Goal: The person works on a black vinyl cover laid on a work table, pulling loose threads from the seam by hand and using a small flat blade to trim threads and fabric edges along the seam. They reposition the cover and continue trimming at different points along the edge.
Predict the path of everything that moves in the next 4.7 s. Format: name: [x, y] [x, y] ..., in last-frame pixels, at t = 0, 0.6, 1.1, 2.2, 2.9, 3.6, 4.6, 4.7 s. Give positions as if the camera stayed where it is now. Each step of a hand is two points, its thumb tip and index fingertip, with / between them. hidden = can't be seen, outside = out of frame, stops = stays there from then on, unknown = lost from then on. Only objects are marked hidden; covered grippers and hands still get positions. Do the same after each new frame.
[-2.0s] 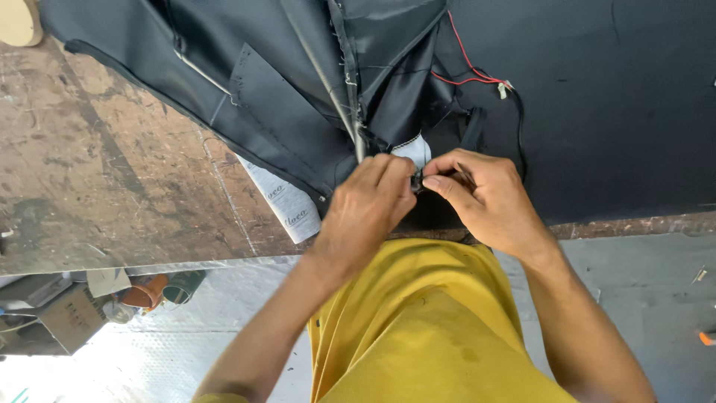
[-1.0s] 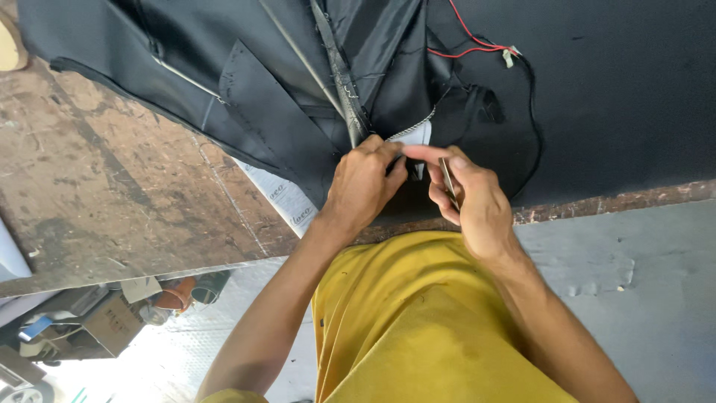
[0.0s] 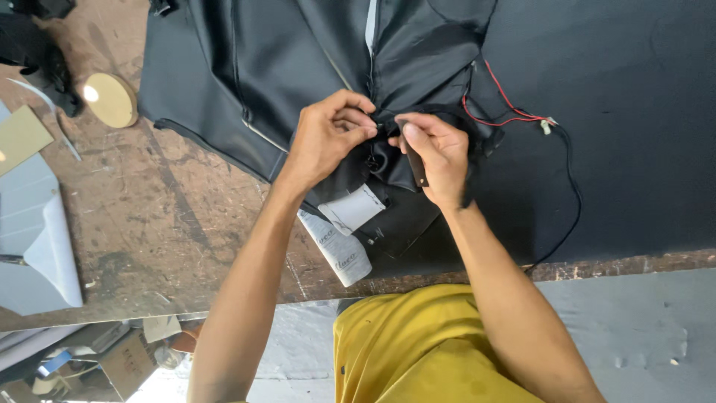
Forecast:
black vinyl cover: [319, 67] [313, 82] [328, 97] [337, 108] [354, 112] [341, 100] [338, 106] [337, 107]
small flat metal blade: [414, 160] [396, 155] [406, 180] [403, 175] [418, 167] [412, 170] [403, 176] [402, 177]
left hand: [370, 127]/[369, 108] [375, 136]/[359, 116] [378, 157]/[347, 148] [380, 159]/[345, 162] [390, 148]/[361, 163] [375, 150]/[343, 158] [372, 162]/[337, 169] [372, 162]/[338, 169]
right hand: [406, 126]/[396, 117] [392, 124]/[388, 113] [401, 151]/[399, 142] [394, 147]/[390, 137] [408, 138]/[412, 135] [403, 143]/[402, 136] [393, 152]/[388, 141] [393, 152]/[387, 141]

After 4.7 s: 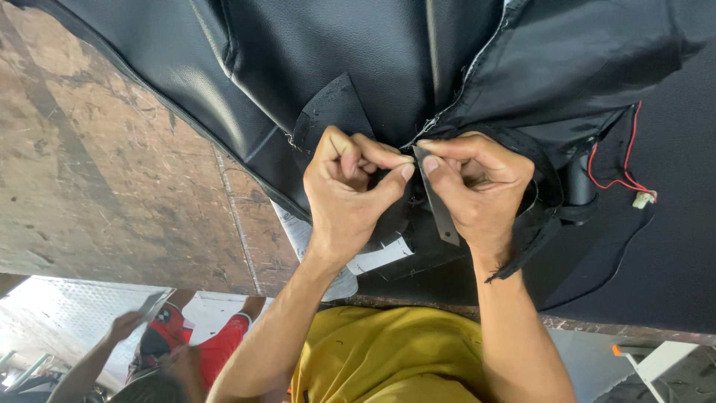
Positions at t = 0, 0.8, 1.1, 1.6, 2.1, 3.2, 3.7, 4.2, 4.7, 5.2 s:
black vinyl cover: [375, 67] [381, 79] [379, 82] [381, 85] [381, 87] [386, 96] [387, 91] [386, 89] [388, 94] [390, 98]
small flat metal blade: [436, 197] [435, 194] [436, 198] [435, 198] [434, 198] [427, 198] [456, 196] [460, 210] [438, 202] [432, 203]
left hand: [404, 168]/[355, 166] [401, 176]/[351, 175] [398, 174]/[348, 173] [395, 178]/[345, 177] [393, 181]/[346, 180] [393, 188]/[345, 192] [420, 175]/[415, 154] [410, 174]/[405, 160] [400, 177]/[397, 161] [399, 178]/[395, 161]
right hand: [431, 157]/[430, 143] [428, 155]/[429, 138] [429, 164]/[429, 146] [428, 162]/[428, 144] [424, 161]/[425, 143] [420, 160]/[420, 144] [464, 168]/[460, 158] [464, 180]/[459, 171] [431, 163]/[433, 155] [423, 165]/[427, 154]

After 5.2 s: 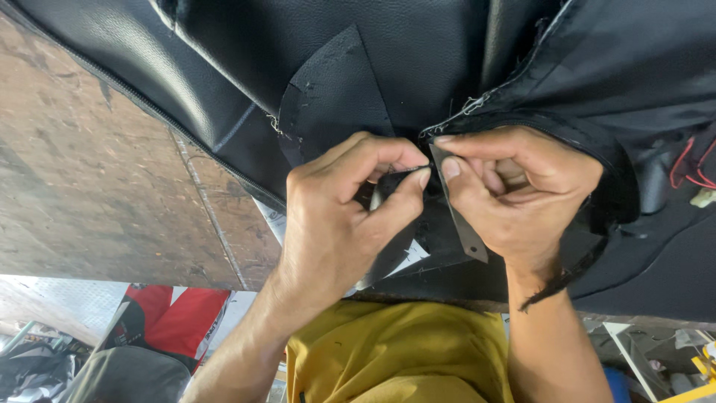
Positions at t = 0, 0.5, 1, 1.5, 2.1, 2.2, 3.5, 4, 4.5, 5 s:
black vinyl cover: [414, 67] [413, 70] [411, 73] [412, 75] [416, 83] [413, 82] [419, 71] stops
small flat metal blade: [460, 205] [463, 205] [455, 200] [451, 203] [455, 209] [448, 203] [460, 216] [453, 218] [457, 219] [471, 217]
left hand: [424, 178]/[420, 155] [421, 179]/[412, 163] [419, 184]/[411, 170] [418, 187]/[406, 174] [414, 190]/[401, 176] [413, 195]/[403, 181] [414, 189]/[400, 190] [415, 195]/[403, 200] [419, 198]/[409, 202] [416, 192]/[405, 197]
right hand: [450, 156]/[456, 143] [452, 148]/[458, 131] [450, 147]/[455, 129] [441, 155]/[447, 131] [442, 159]/[447, 135] [438, 158]/[445, 131] [455, 170]/[462, 153] [445, 171]/[451, 154] [449, 172]/[455, 158] [468, 172]/[474, 158]

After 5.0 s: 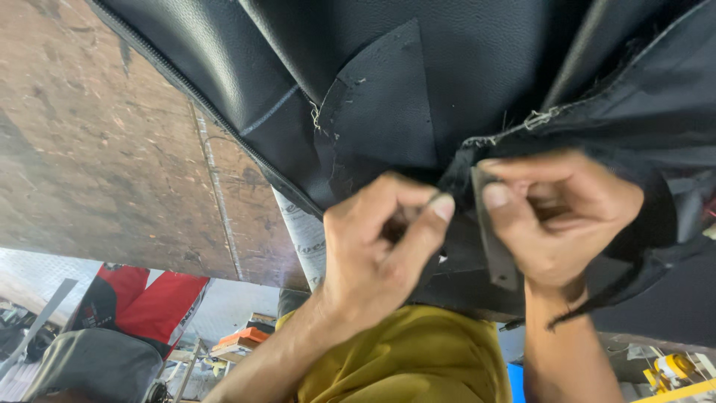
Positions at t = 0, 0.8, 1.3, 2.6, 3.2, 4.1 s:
black vinyl cover: [464, 78] [531, 171] [601, 179] [638, 88] [623, 29] outside
small flat metal blade: [494, 231] [545, 292] [571, 324] [608, 283] [596, 278] [597, 263]
left hand: [443, 201]/[431, 204] [524, 395]/outside outside [587, 375]/[624, 380] [671, 267]/outside [362, 340]/[367, 319]
right hand: [496, 185]/[503, 172] outside/[645, 384] [549, 327]/[552, 309] [587, 269]/[581, 265] [571, 264]/[570, 261] [570, 250]/[567, 249]

